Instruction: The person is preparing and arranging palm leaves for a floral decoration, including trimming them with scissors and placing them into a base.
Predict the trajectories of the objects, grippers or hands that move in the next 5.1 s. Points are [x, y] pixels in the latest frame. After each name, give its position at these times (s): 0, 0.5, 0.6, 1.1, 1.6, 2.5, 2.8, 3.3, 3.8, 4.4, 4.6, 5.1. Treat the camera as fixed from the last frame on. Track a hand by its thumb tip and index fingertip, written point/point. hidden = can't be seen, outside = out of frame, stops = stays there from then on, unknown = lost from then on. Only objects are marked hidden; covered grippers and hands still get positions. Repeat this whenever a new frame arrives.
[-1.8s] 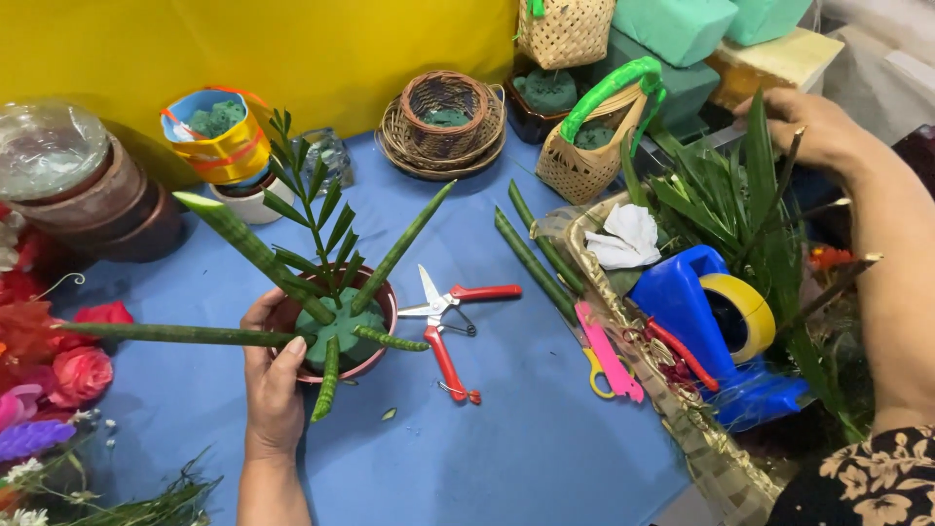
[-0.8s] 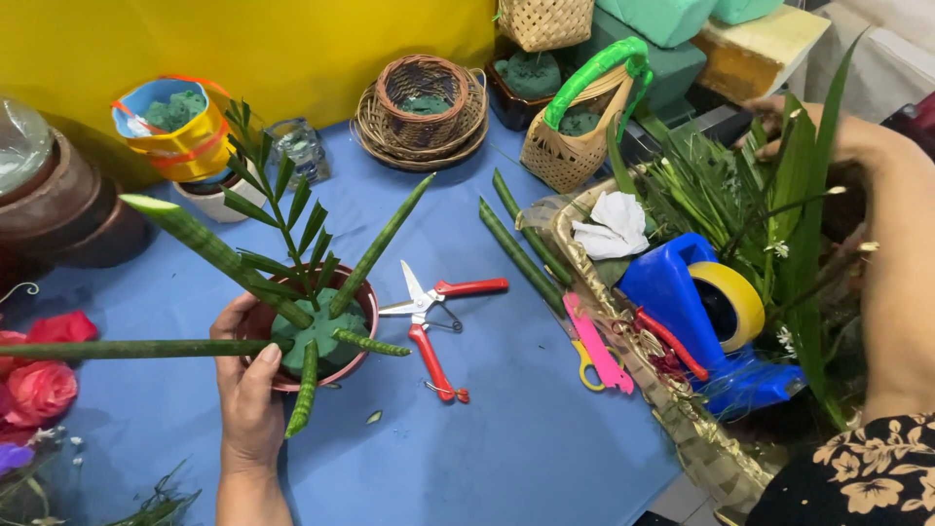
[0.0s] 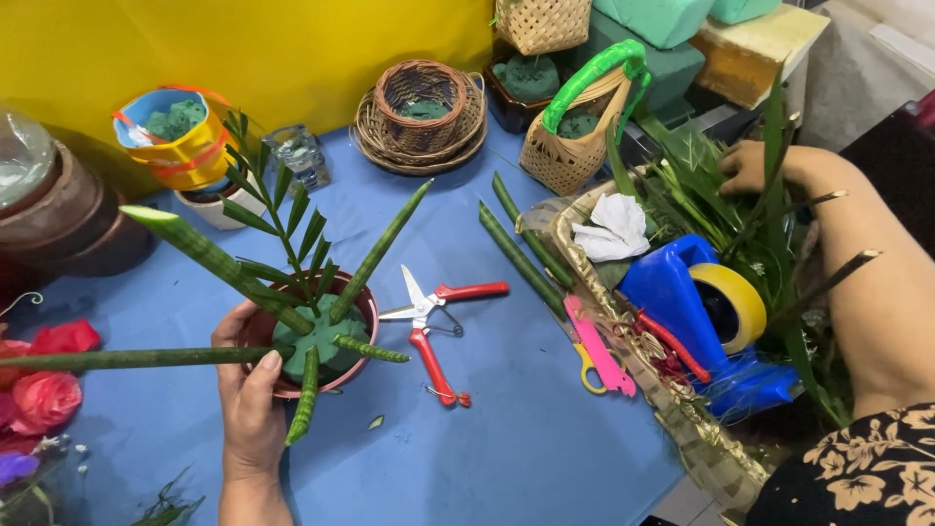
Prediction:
bunch of green palm leaves: [742, 212] [755, 204] [751, 198] [737, 209] [744, 208] [742, 200] [738, 186] [785, 210] [767, 213] [728, 195] [790, 179] [865, 168]
right hand: [714, 193]/[738, 192] [742, 161]/[766, 155] [747, 161]/[743, 145] [836, 279]/[810, 204] [778, 304]/[766, 230] [777, 288]/[790, 210] [779, 267]/[792, 203] [839, 239]/[856, 262] [814, 234]/[814, 219] [776, 259]/[794, 197] [831, 244]/[816, 201] [864, 228]/[893, 228]

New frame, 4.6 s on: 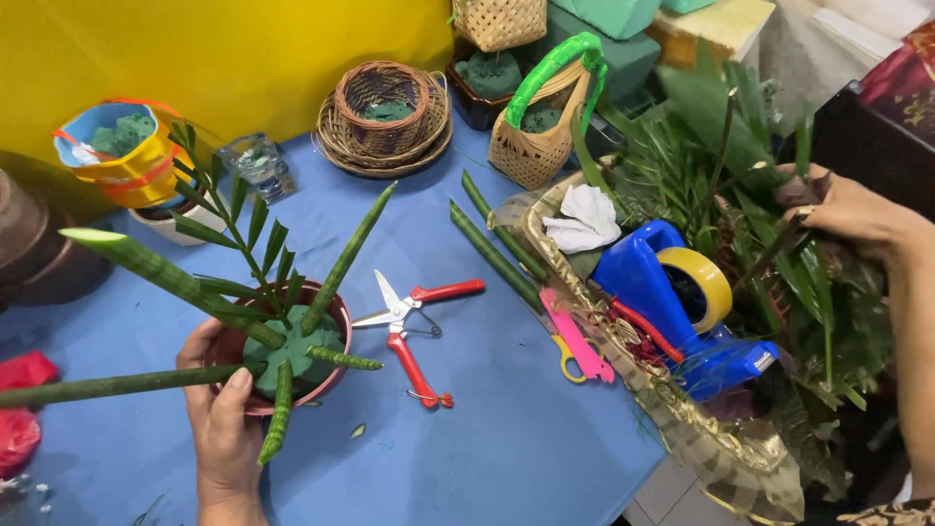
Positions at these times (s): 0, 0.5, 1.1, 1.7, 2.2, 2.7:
bunch of green palm leaves: [745, 161] [813, 146] [706, 178] [678, 187] stops
right hand: [787, 220]/[771, 181] [817, 203]/[843, 201] [746, 244]/[736, 221] [726, 276]/[732, 246] [789, 219]/[788, 159] [830, 186]/[812, 163]

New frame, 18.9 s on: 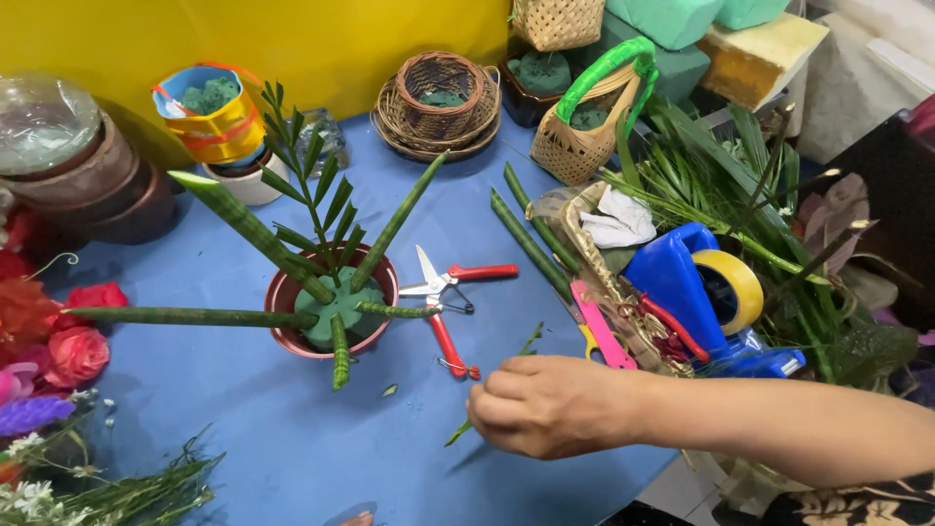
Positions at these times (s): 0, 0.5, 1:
red-handled pruning shears: [440, 286] [441, 287] [466, 274]
small trimmed palm sprig: [504, 374] [415, 422] [400, 406]
right hand: [485, 418]/[471, 403] [491, 291]/[478, 289] [512, 284]/[505, 280]

